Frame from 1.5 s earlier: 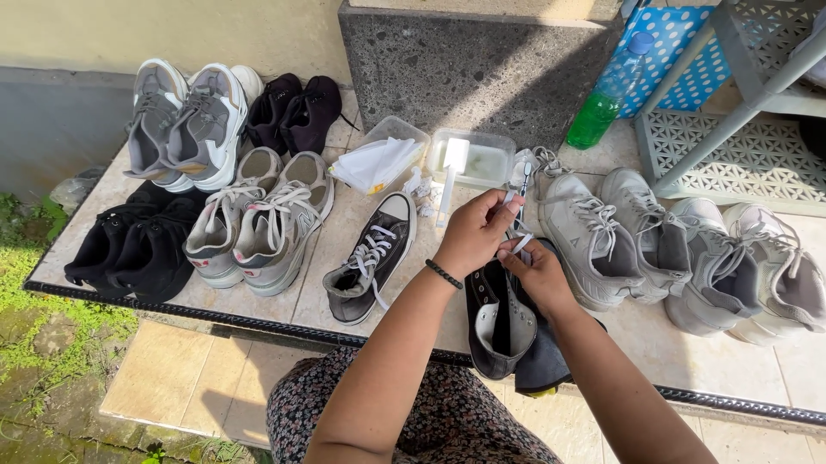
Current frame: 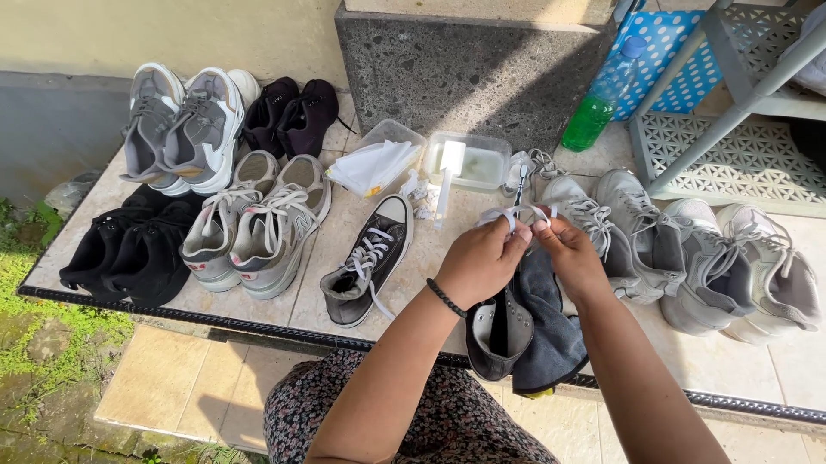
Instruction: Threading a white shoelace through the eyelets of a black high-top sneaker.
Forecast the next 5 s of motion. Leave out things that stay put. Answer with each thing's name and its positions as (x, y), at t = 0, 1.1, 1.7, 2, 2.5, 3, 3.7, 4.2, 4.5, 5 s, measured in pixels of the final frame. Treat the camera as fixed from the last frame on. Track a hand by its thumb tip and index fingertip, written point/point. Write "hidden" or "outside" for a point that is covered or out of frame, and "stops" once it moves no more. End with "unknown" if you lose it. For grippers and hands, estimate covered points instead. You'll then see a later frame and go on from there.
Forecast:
white shoelace: (520, 219) (521, 257) (521, 257) (517, 257) (522, 234) (515, 228) (503, 253) (496, 265) (485, 272) (485, 271)
left hand: (522, 235)/(521, 235) (498, 261)/(494, 246) (572, 392)/(580, 401) (597, 360)/(591, 359) (505, 246)/(511, 257) (456, 252)/(462, 265) (499, 221)/(495, 210) (497, 287)/(478, 278) (472, 281)/(472, 274) (469, 284)/(472, 275)
right hand: (536, 222)/(525, 237) (546, 212)/(521, 219) (579, 177)/(564, 186) (592, 165)/(576, 151) (576, 183)/(568, 199) (707, 148)/(684, 145) (515, 221)/(509, 231) (498, 236)/(498, 228) (491, 269)/(487, 267) (488, 272)/(490, 271)

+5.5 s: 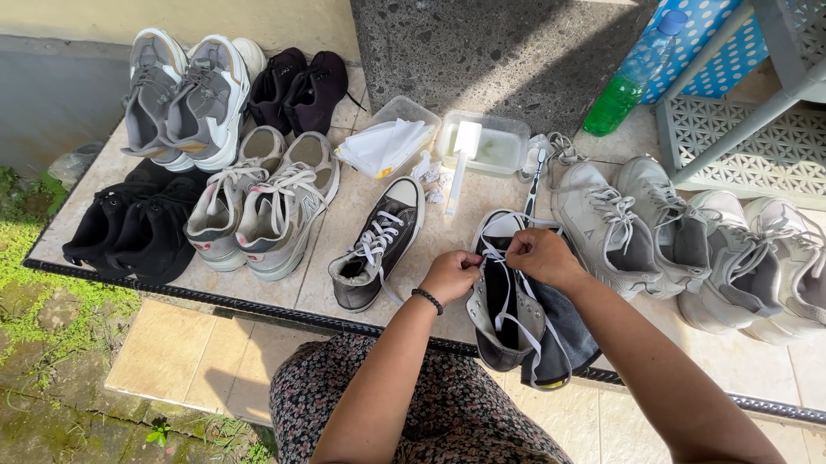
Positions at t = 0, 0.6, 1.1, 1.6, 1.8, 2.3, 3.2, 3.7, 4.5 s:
white shoelace: (496, 259) (495, 259) (501, 272) (518, 248) (515, 250) (492, 263) stops
left hand: (478, 270)/(481, 261) (475, 270)/(480, 260) (481, 271)/(484, 260) (499, 274)/(502, 272) (505, 247)/(501, 250) (469, 266)/(463, 265) (477, 267)/(481, 262) (474, 253)/(473, 253) (468, 266)/(469, 258)
right hand: (504, 260)/(511, 258) (502, 257)/(509, 256) (504, 258)/(511, 257) (528, 233)/(530, 235) (534, 237)/(536, 238) (504, 261)/(507, 261) (492, 266)/(492, 261) (498, 264)/(502, 235) (502, 249)/(515, 228)

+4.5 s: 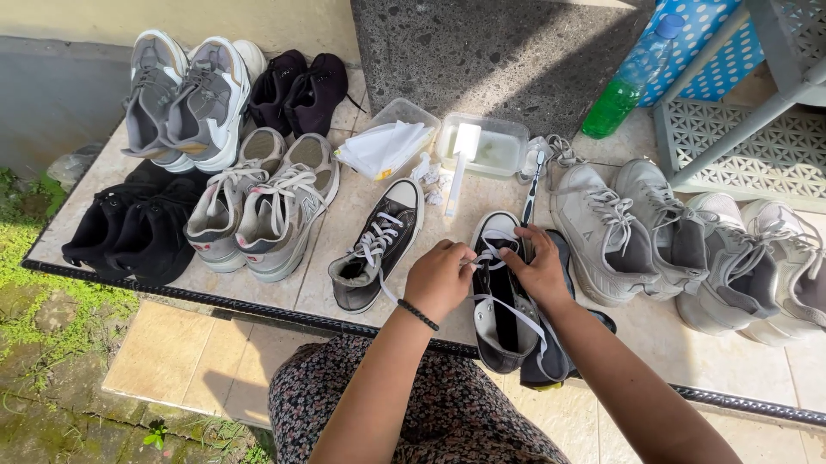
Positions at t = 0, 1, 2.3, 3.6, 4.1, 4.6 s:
left hand: (469, 268)/(469, 260) (474, 277)/(470, 275) (439, 289)/(445, 300) (451, 276)/(454, 277) (466, 279)/(467, 275) (454, 263)/(463, 261)
right hand: (502, 251)/(515, 230) (510, 263)/(513, 238) (515, 264)/(512, 246) (507, 266)/(505, 257) (496, 263)/(494, 258) (480, 244)/(474, 234)

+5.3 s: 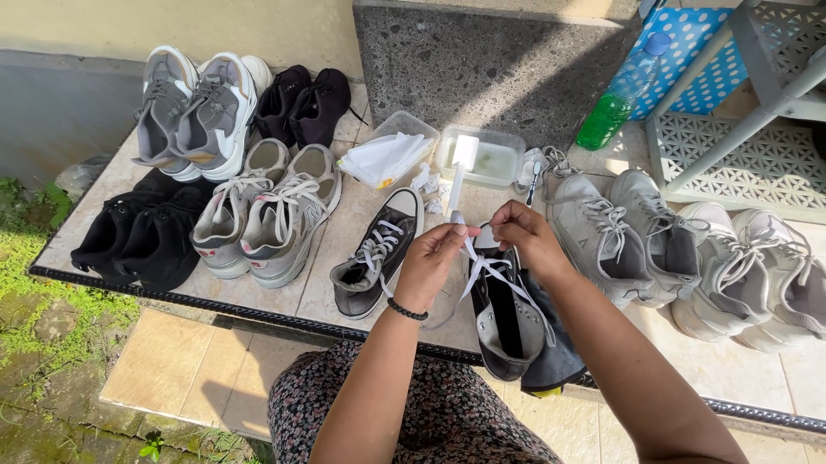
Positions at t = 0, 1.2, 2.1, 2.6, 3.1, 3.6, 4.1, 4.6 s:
white shoelace: (480, 262) (486, 265) (483, 260) (485, 263) (483, 259) (483, 259) (485, 260) (495, 247)
left hand: (466, 227)/(478, 227) (474, 239)/(470, 225) (472, 280)/(465, 271) (471, 290)/(462, 289) (482, 277)/(473, 278) (469, 279)/(465, 280) (468, 269)/(470, 266) (494, 226)/(499, 233)
right hand: (495, 227)/(492, 224) (550, 199)/(546, 212) (496, 264)/(500, 244) (504, 246)/(508, 242) (494, 262)/(499, 253) (496, 265)/(498, 252) (501, 245)/(502, 241) (505, 219)/(485, 221)

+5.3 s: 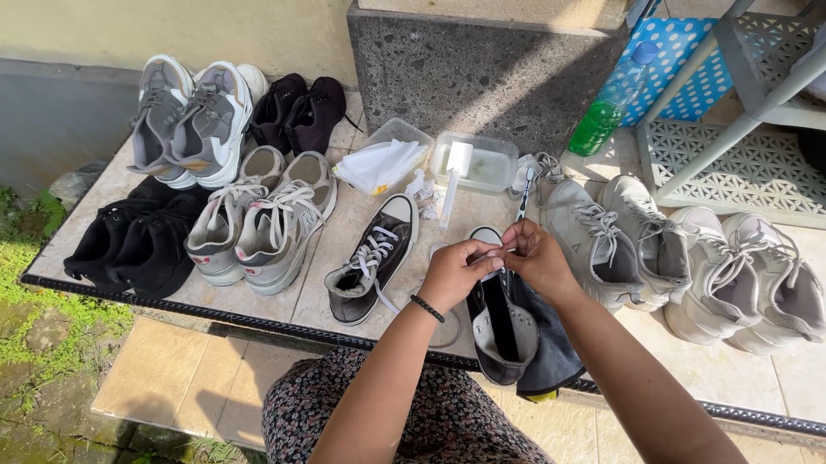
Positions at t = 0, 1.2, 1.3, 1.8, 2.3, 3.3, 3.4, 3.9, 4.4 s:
white shoelace: (488, 260) (499, 276) (500, 275) (498, 278) (515, 273) (521, 280) (518, 275) (518, 274) (526, 277)
left hand: (502, 259)/(500, 247) (500, 282)/(500, 276) (502, 283)/(500, 275) (497, 289)/(496, 271) (488, 290)/(485, 264) (493, 285)/(488, 241) (489, 269)/(487, 235) (485, 283)/(470, 248) (483, 291)/(470, 262)
right hand: (491, 253)/(505, 240) (519, 278)/(512, 265) (516, 284)/(509, 266) (516, 276)/(513, 276) (671, 203)/(678, 209) (541, 248)/(543, 251) (517, 280)/(521, 267) (552, 266)/(547, 265) (601, 235)/(611, 227)

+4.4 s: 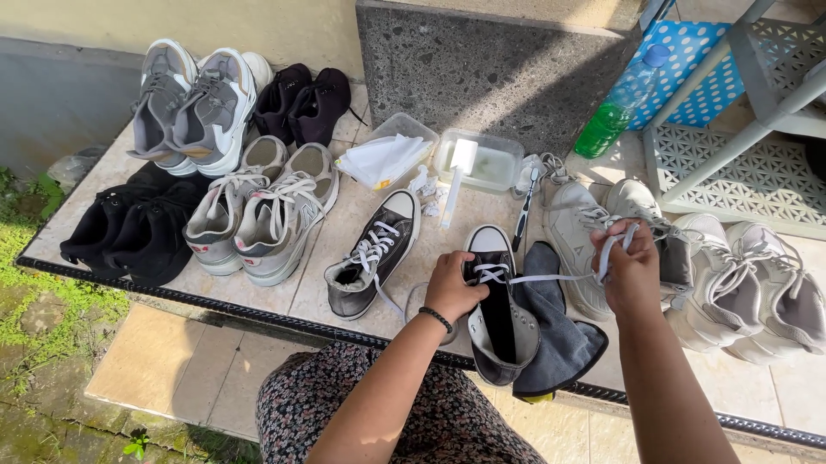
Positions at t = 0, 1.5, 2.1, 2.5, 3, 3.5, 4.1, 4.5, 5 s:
white shoelace: (527, 277) (493, 271) (492, 268) (493, 267) (492, 269) (494, 269) (508, 269) (512, 266) (512, 249)
left hand: (483, 290)/(471, 260) (479, 272)/(473, 271) (467, 264)/(461, 263) (472, 265)/(464, 266) (465, 265)/(461, 264) (461, 268)/(460, 271) (464, 246)/(455, 237) (462, 221)/(461, 216) (514, 288)/(506, 264)
right hand: (604, 238)/(615, 230) (509, 276)/(505, 273) (522, 281)/(511, 278) (504, 262)/(501, 258) (509, 266)/(507, 262) (509, 264)/(509, 259) (531, 245)/(527, 247) (552, 221)/(547, 226) (542, 211)/(531, 213)

